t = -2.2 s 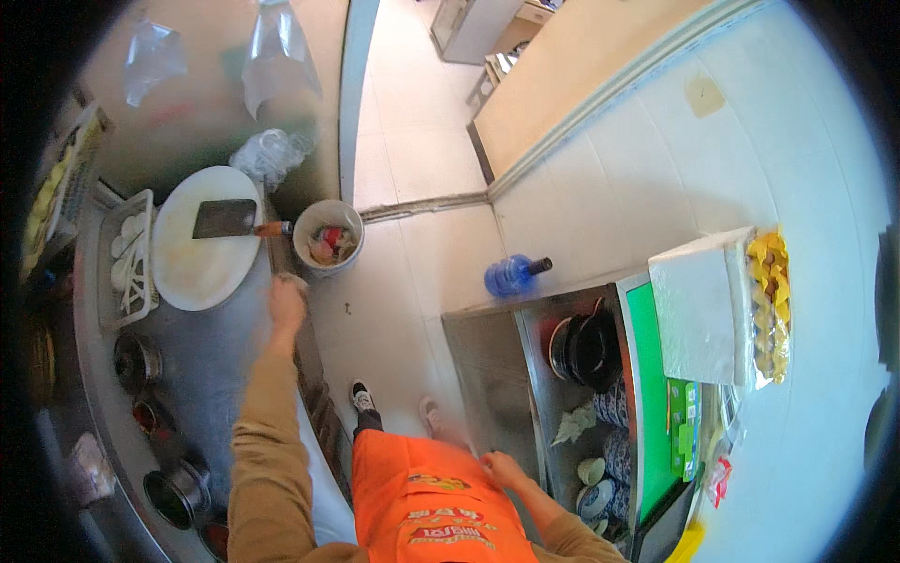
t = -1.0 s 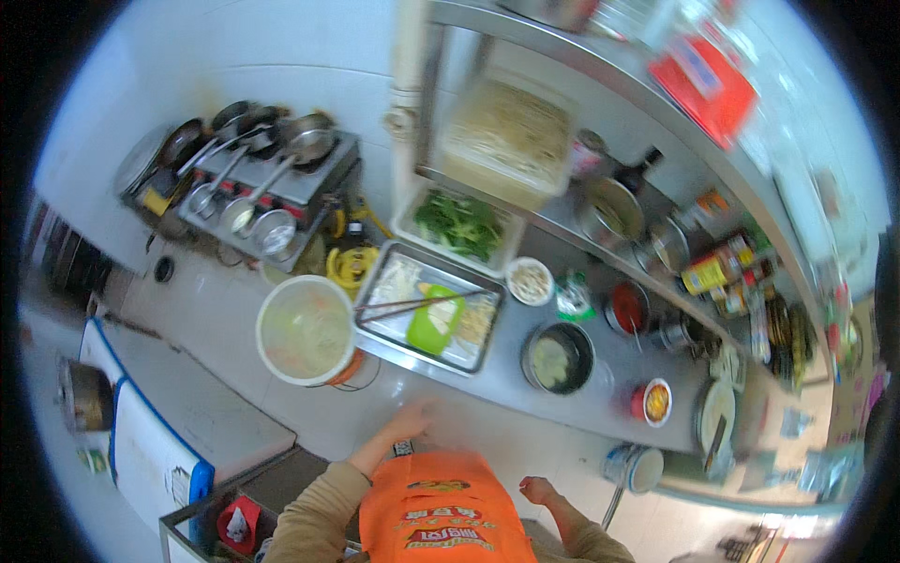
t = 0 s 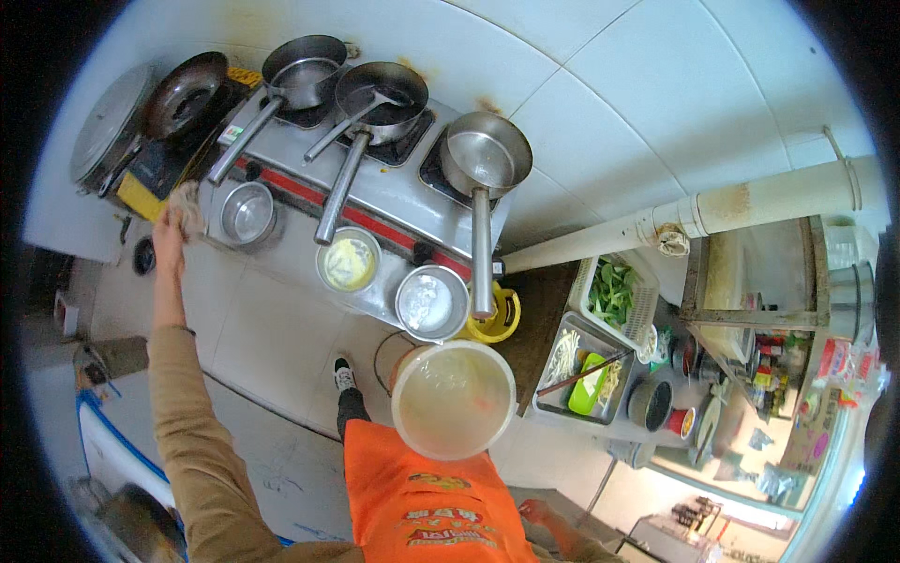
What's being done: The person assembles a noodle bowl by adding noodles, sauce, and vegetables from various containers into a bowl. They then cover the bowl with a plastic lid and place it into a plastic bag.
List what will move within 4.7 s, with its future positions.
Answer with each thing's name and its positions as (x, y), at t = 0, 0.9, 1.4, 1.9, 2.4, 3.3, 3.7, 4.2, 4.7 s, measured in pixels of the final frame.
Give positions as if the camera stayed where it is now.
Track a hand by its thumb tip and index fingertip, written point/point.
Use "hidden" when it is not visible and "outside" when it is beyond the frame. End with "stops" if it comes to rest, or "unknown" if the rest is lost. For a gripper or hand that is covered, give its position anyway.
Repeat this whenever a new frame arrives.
beige cleaning rag: (187, 208) (321, 142) (418, 185) (495, 205) (562, 284) (622, 452) (639, 502) (671, 485) (696, 436)
left hand: (177, 210)/(176, 204) (334, 177)/(335, 149) (430, 223)/(440, 202) (497, 225)/(509, 214) (565, 284)/(576, 269) (620, 461)/(636, 455) (637, 503)/(652, 503) (670, 482)/(679, 481) (705, 363)/(695, 363)
right hand: (518, 515)/(518, 513) (480, 527)/(479, 526) (486, 538)/(483, 535) (484, 544)/(483, 541) (525, 483)/(524, 477) (619, 451)/(618, 444) (641, 501)/(642, 497) (667, 480)/(670, 482) (697, 439)/(696, 440)

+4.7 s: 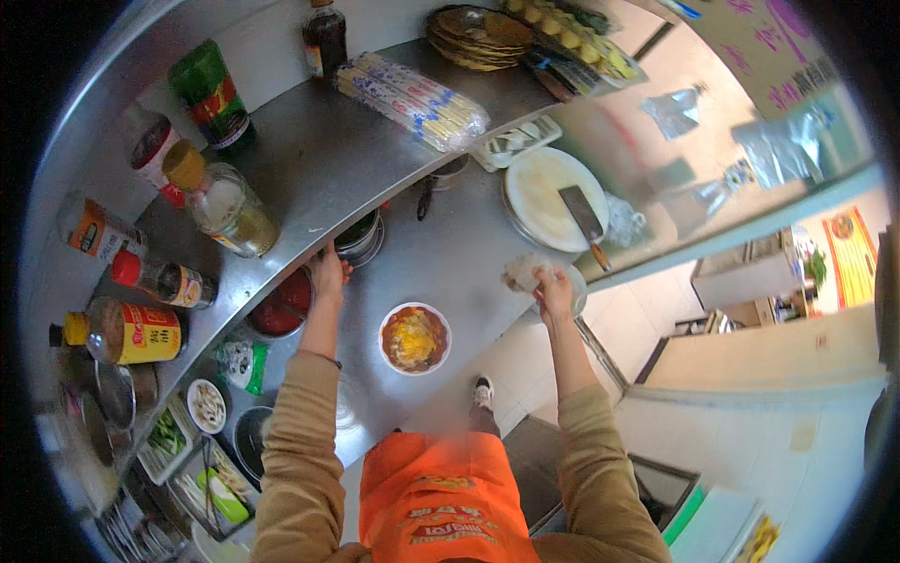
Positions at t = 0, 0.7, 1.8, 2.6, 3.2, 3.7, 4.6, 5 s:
beige cleaning rag: (526, 273) (509, 241) stops
steel bowl of cilantro: (354, 231) (480, 275) (485, 278) (485, 278) (477, 277) (473, 260) (303, 346) (300, 361)
steel pot of chopped scallions: (363, 249) (485, 305) hidden hidden hidden (485, 275) stops
left hand: (330, 239)/(333, 251) (463, 304)/(461, 312) (478, 370)/(473, 361) (394, 346)/(391, 348) (492, 317)/(488, 315) (485, 300)/(483, 298) (351, 364)/(339, 364) (348, 377)/(336, 378)
right hand: (533, 273)/(541, 270) (495, 295)/(493, 281) (436, 335)/(431, 322) (420, 322)/(418, 316) (528, 256)/(531, 254) (518, 264)/(517, 256) (454, 307)/(449, 296) (427, 326)/(418, 322)

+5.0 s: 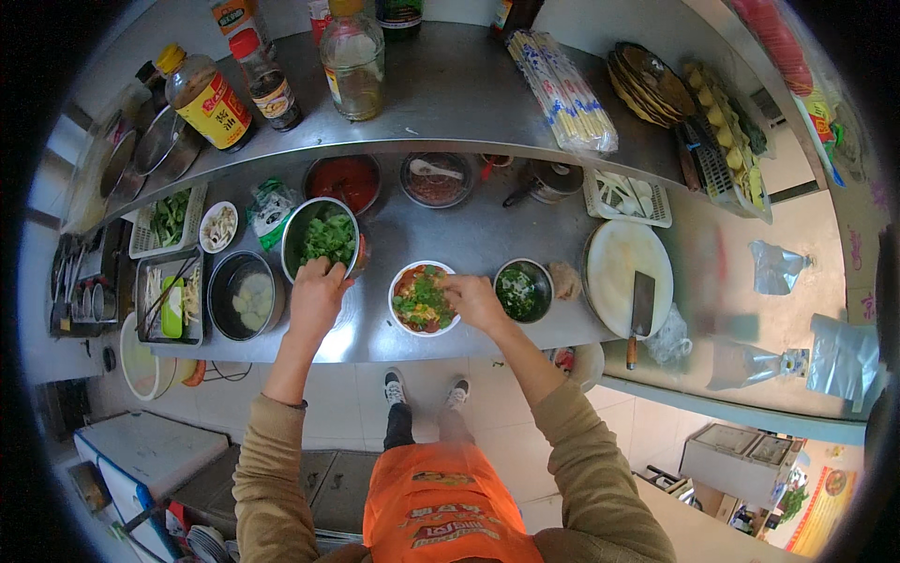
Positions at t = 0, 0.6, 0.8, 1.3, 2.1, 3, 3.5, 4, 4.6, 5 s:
steel bowl of cilantro: (321, 239) (452, 248) (526, 283) stops
steel bowl of sesame seeds: (166, 144) (166, 144) (166, 144) (166, 144) (166, 144) (166, 144) (158, 145) (199, 253) (368, 279) (362, 242)
metal spoon: hidden hidden hidden hidden hidden (180, 123) (190, 120) (254, 252) (429, 303) (483, 318)
left hand: (348, 284)/(338, 276) (454, 302)/(451, 295) (512, 320)/(515, 316) (408, 310)/(404, 301) (396, 291)/(402, 282) (313, 279)/(309, 282) (155, 168)/(150, 178) (195, 246)/(186, 245) (343, 259)/(333, 253) (338, 230)/(328, 227)
right hand: (447, 296)/(442, 288) (517, 293)/(518, 286) (574, 315)/(574, 311) (503, 300)/(507, 297) (473, 346)/(479, 343) (456, 298)/(460, 281) (267, 272)/(269, 257) (271, 238)/(287, 264) (459, 304)/(445, 327) (496, 328)/(486, 341)

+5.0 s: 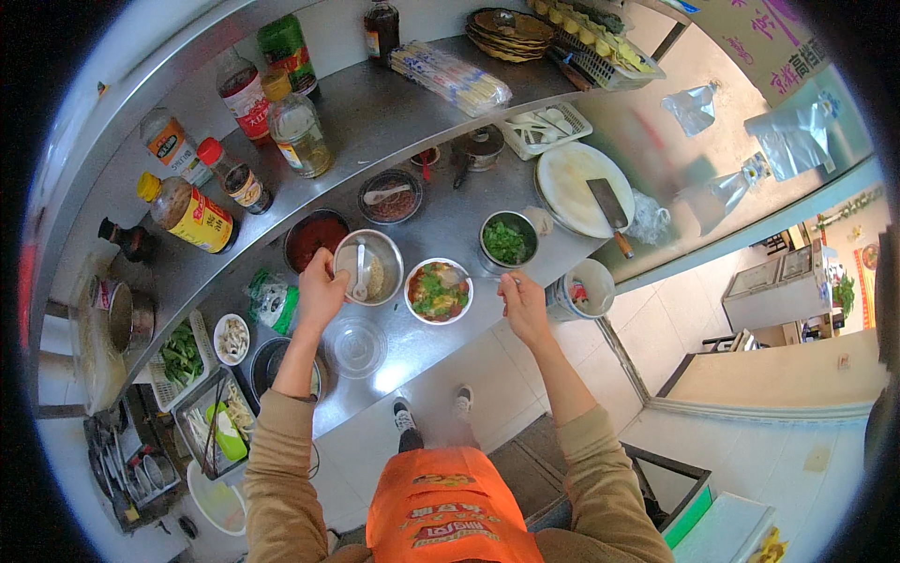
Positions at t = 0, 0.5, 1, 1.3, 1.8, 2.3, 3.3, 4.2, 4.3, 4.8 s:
clear plastic lid: (356, 346) (356, 346) (356, 346) (356, 346) (363, 345) (407, 405) (447, 317) (438, 296) stops
steel bowl of sesame seeds: (367, 267) (358, 276) (335, 341) (172, 312) (166, 272) stops
metal spoon: (489, 276) (485, 272) (350, 345) (182, 306) (161, 244) hidden hidden hidden hidden hidden
left hand: (341, 272)/(332, 274) (332, 282)/(324, 283) (309, 359)/(300, 358) (172, 339)/(170, 343) (163, 315)/(176, 317) (395, 312)/(389, 308) (385, 302)/(392, 304) (406, 306)/(402, 295) (407, 306)/(403, 296) (420, 322)/(409, 312)
right hand: (503, 277)/(503, 292) (509, 282)/(510, 289) (389, 332)/(413, 340) (385, 344)/(409, 351) (383, 371)/(379, 364) (433, 423)/(428, 416) (481, 326)/(485, 319) (468, 299)/(469, 302) (468, 300)/(468, 302) (454, 322)/(458, 323)

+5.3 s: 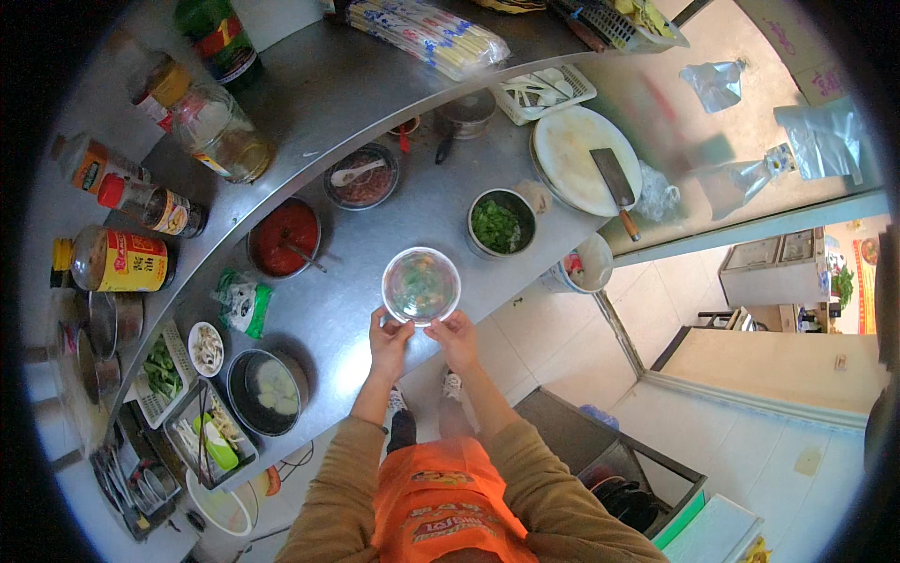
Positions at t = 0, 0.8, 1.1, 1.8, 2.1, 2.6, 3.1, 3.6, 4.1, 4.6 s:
paper bowl of noodles: (420, 286) (419, 290) (420, 290) (419, 291) (415, 294) (403, 299) (396, 299) (395, 299) (395, 298) (404, 292)
clear plastic lid: (420, 284) (419, 291) (420, 291) (419, 291) (415, 293) (404, 298) (396, 297) (395, 297) (395, 296) (401, 293)
left hand: (413, 325)/(392, 307) (415, 254)/(416, 256) (412, 254)/(413, 257) (388, 265)/(389, 256) (357, 307)/(364, 306) (388, 334)/(379, 330) (383, 330)/(372, 326) (396, 334)/(378, 330) (404, 334)/(382, 331) (417, 332)/(405, 261)
right hand: (434, 321)/(439, 318) (436, 254)/(433, 261) (449, 269)/(447, 272) (454, 278)/(449, 280) (453, 291)/(451, 293) (431, 321)/(430, 325) (435, 306)/(435, 303) (433, 304)/(433, 303) (427, 313)/(427, 310) (428, 281)/(424, 279)

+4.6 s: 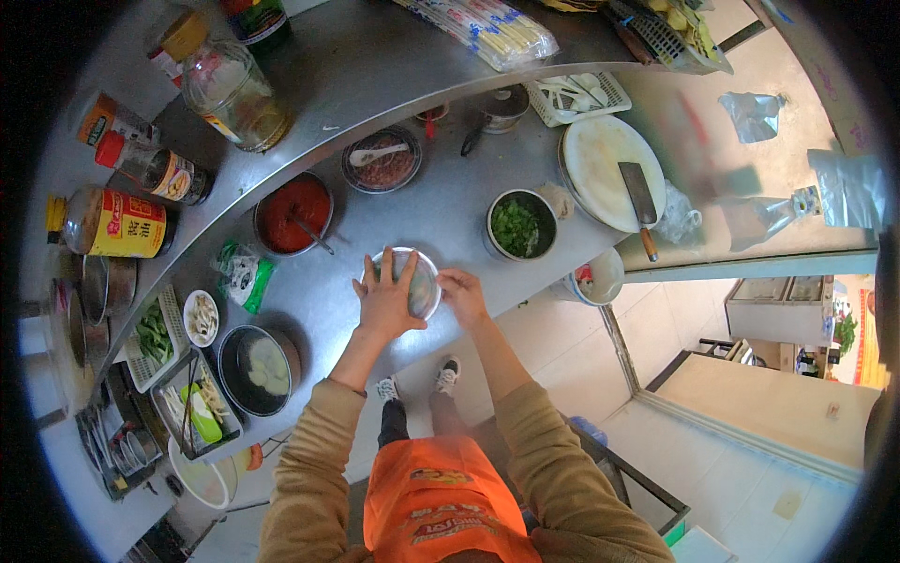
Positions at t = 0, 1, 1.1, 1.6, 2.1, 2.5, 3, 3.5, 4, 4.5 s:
left hand: (420, 327)/(417, 252) (371, 292)/(372, 281) (372, 290)/(373, 279) (380, 308)/(374, 296) (374, 290)/(374, 273) (370, 260)/(371, 244) (403, 318)/(386, 316) (408, 317)/(390, 314) (412, 321)/(375, 289) (417, 323)/(419, 253)
right hand: (438, 276)/(434, 272) (451, 257)/(451, 257) (456, 278)/(454, 280) (438, 314)/(437, 317) (401, 329)/(398, 326) (442, 313)/(440, 308) (435, 304)/(435, 305) (423, 312)/(429, 308) (442, 296)/(441, 296) (432, 307)/(436, 301)

